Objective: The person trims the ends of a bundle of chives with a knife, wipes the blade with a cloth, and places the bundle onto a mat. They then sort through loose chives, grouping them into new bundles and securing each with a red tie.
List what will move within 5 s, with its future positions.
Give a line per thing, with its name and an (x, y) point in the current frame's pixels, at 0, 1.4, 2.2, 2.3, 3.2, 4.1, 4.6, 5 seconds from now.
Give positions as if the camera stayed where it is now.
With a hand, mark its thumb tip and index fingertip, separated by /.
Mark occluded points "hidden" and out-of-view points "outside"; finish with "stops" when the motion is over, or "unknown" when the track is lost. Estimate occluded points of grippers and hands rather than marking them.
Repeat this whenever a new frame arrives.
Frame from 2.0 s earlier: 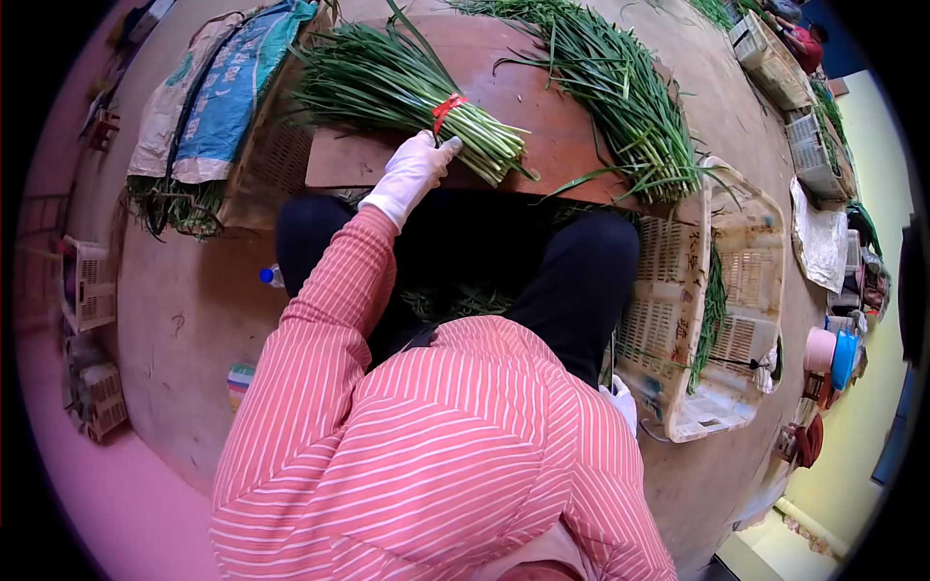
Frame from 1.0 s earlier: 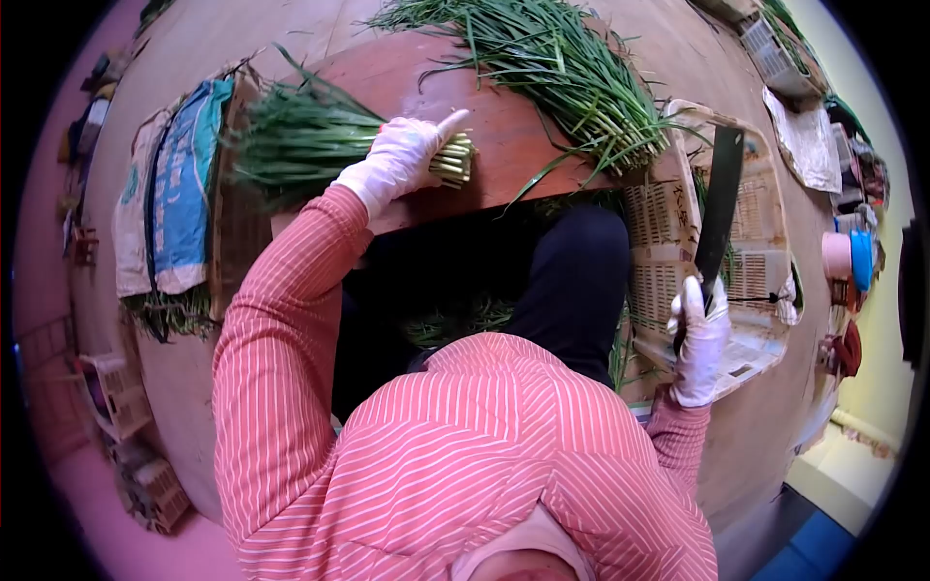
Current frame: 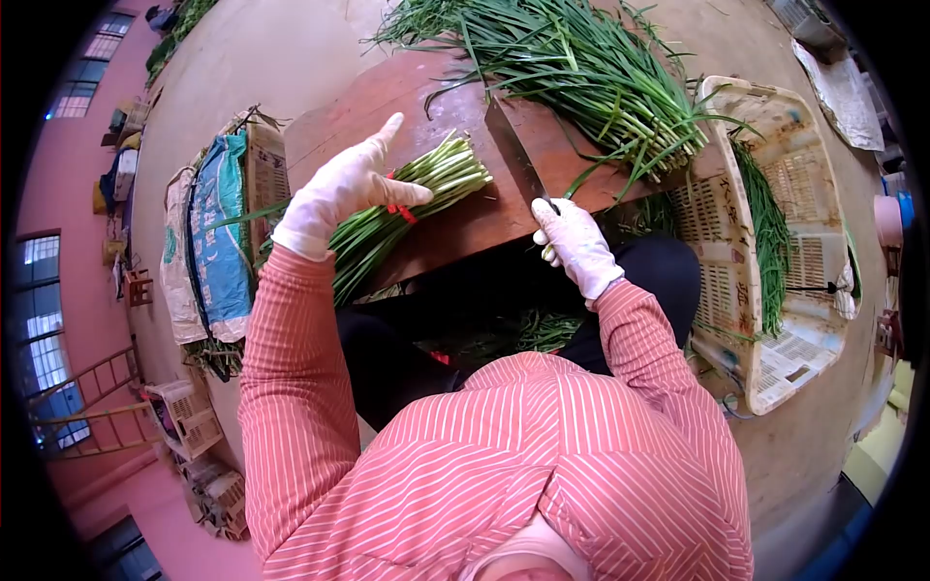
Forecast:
chive bundle with red tie: (371, 227) (334, 147) (356, 212) (355, 212) (374, 230) (351, 221) (352, 226) (346, 234)
cleaver with black handle: (522, 167) (522, 152) (526, 163) (526, 161) (524, 170) (518, 167) (478, 170) (470, 180)
left hand: (424, 201)/(395, 118) (366, 165)/(353, 108) (465, 204)/(438, 124) (464, 206)/(439, 133) (427, 202)/(394, 110) (458, 203)/(433, 146) (456, 193)/(432, 162) (455, 198)/(422, 128)
right hand: (537, 201)/(536, 213) (534, 190)/(534, 198) (535, 198)/(536, 208) (534, 199)/(536, 207) (528, 206)/(540, 196) (531, 205)/(540, 178) (501, 221)/(505, 200) (490, 225)/(498, 206)

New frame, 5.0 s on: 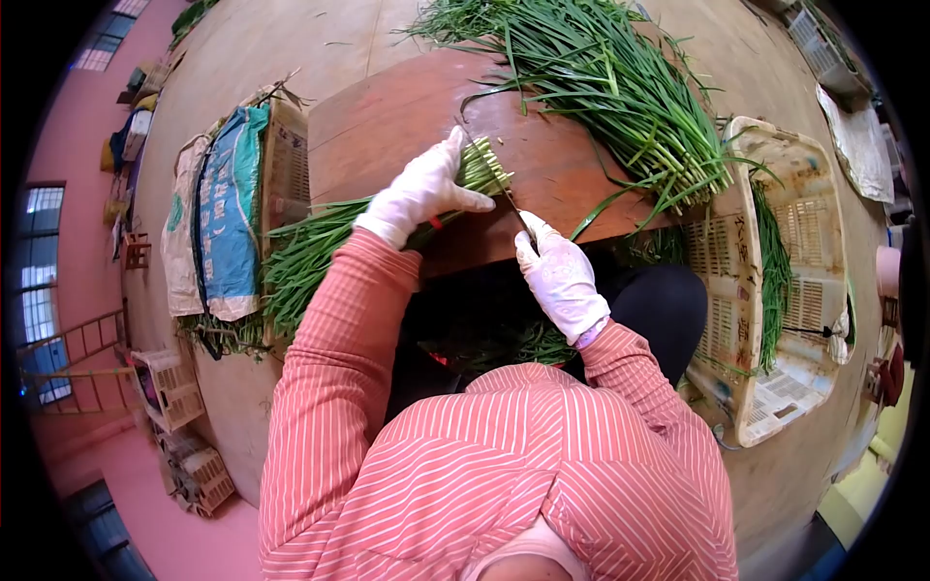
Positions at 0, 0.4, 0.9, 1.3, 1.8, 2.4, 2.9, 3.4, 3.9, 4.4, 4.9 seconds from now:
chive bundle with red tie: (363, 225) (378, 229) (378, 229) (378, 229) (365, 235) (368, 225) (379, 217) (374, 219) (375, 231) (378, 220) (380, 217)
left hand: (484, 205)/(458, 129) (333, 224)/(318, 198) (535, 354)/(524, 346) (503, 318)/(483, 324) (435, 227)/(407, 182) (477, 216)/(433, 133) (489, 202)/(467, 163) (498, 201)/(469, 170) (485, 208)/(464, 166) (485, 198)/(466, 159) (485, 200)/(463, 162)

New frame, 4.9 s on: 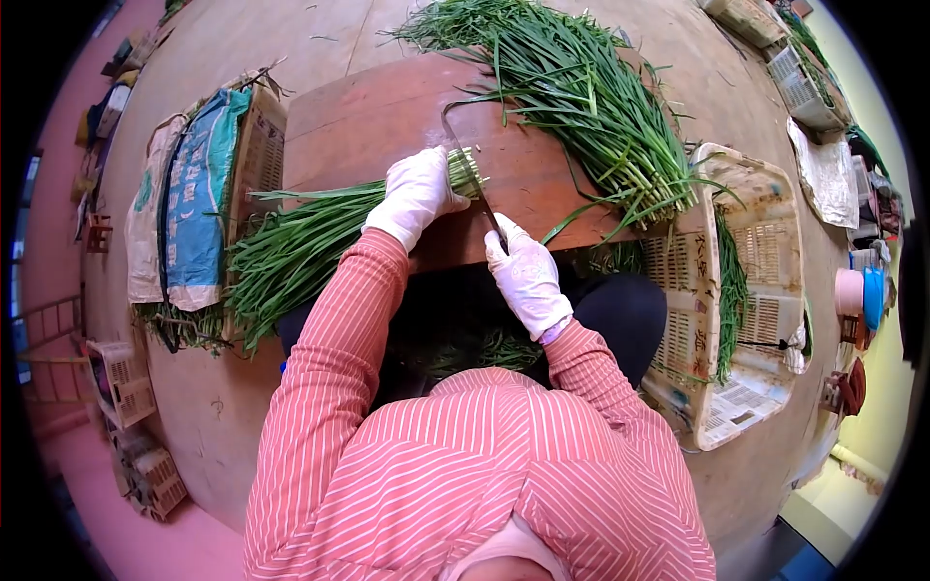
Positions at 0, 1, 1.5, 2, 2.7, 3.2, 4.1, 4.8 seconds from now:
chive bundle with red tie: (353, 214) (357, 209) (357, 207) (354, 205) (344, 204) (346, 212) (281, 263) (318, 217)
cleaver with black handle: (480, 192) (479, 190) (465, 165) (518, 163) (478, 172) (505, 192) stops
pile of cut chive ends: hidden hidden (485, 170) (533, 152) (545, 158) stops
left hand: (459, 203)/(441, 165) (457, 204)/(444, 164) (461, 204)/(442, 169) (461, 210)/(442, 158) (453, 210)/(440, 148) (405, 239)/(357, 121) (202, 322)/(249, 243) (211, 237)/(279, 151)
right hand: (491, 234)/(499, 218) (494, 225)/(497, 223) (477, 200)/(481, 207) (516, 198)/(518, 210) (488, 212)/(490, 216) (410, 262)/(463, 132) (439, 452)/(403, 266) (408, 367)/(395, 264)

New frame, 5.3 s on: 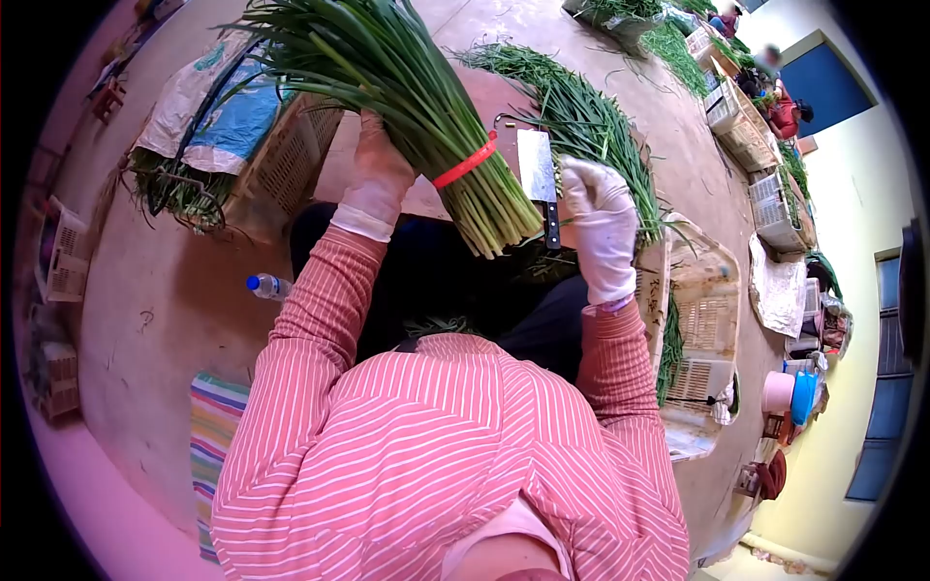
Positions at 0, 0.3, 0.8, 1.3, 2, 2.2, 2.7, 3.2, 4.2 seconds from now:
chive bundle with red tie: (429, 116) (435, 117) (461, 103) (438, 81) (417, 82) (394, 76) (381, 96) (378, 108) (355, 103)
left hand: (361, 87)/(402, 80) (374, 83)/(406, 79) (385, 59)/(443, 55) (410, 44)/(429, 39) (383, 56)/(395, 51) (350, 54)/(373, 53) (318, 84)/(360, 60) (316, 89)/(362, 62) (312, 89)/(340, 81)
right hand: (564, 179)/(568, 168) (486, 220)/(485, 212) (484, 202)/(508, 135) (537, 153)/(547, 136) (514, 167)/(534, 177) (565, 198)/(578, 210) (590, 200)/(592, 185) (507, 200)/(529, 161) (563, 218)/(584, 212)

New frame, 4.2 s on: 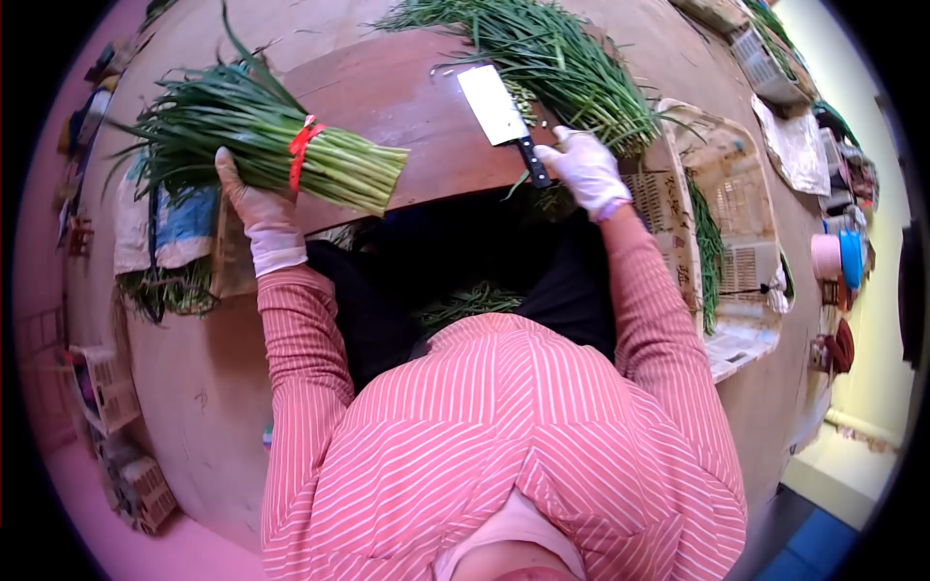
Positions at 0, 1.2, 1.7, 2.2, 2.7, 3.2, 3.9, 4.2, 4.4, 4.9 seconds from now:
chive bundle with red tie: (262, 145) (325, 115) (345, 106) (341, 112) (345, 115) (362, 143) (334, 116) stops
blue cloth: hidden hidden hidden hidden hidden hidden (403, 242) (407, 240) (513, 234) (517, 224)
pile of cut chive ends: (522, 102) (522, 102) (510, 88) (598, 205) hidden hidden hidden hidden hidden hidden
left hand: (216, 157)/(242, 129) (301, 94)/(311, 96) (334, 80)/(339, 91) (335, 91)/(318, 111) (332, 98)/(312, 92) (286, 91)/(251, 105) (256, 151)/(258, 140) (323, 161)/(339, 142) (475, 280)/(479, 200) (490, 219)/(493, 212)
right hand: (539, 152)/(561, 136) (590, 339)/(598, 337) (501, 112)/(500, 96) (590, 207)/(594, 198) (432, 85)/(432, 68) (610, 186)/(600, 165) (420, 256)/(423, 245) (452, 253)/(455, 227) (560, 188)/(540, 164) (522, 161)/(522, 138)

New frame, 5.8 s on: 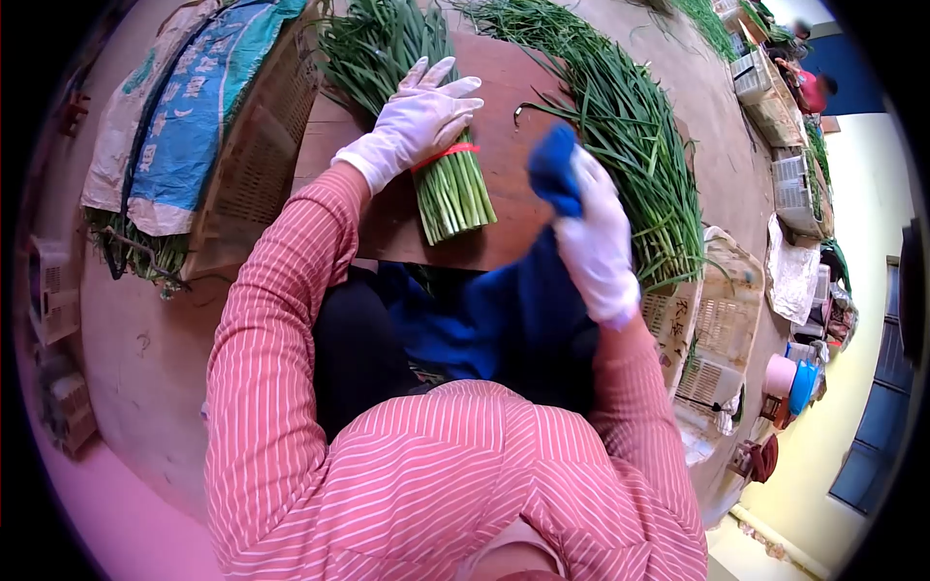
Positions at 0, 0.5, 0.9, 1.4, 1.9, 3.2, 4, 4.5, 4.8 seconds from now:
chive bundle with red tie: (424, 119) (430, 119) (429, 120) (415, 123) (385, 125) (356, 141) (357, 136) (384, 140) (410, 157)
blue cloth: (516, 283) (479, 298) (471, 288) (474, 283) (498, 299) (476, 318) (457, 327) (516, 341) (491, 362)
left hand: (462, 116)/(477, 97) (478, 119)/(479, 113) (472, 120)/(476, 116) (448, 124)/(460, 111) (386, 141)/(387, 127) (384, 122)/(297, 126) (416, 134)/(303, 101) (388, 130)/(382, 115) (391, 138)/(412, 129)
right hand: (551, 190)/(547, 145) (532, 264)/(513, 232) (443, 238)/(450, 209) (490, 219)/(469, 179) (521, 187)/(521, 142) (487, 242)/(468, 205) (429, 278)/(410, 252) (538, 230)/(526, 180) (487, 368)/(452, 356)

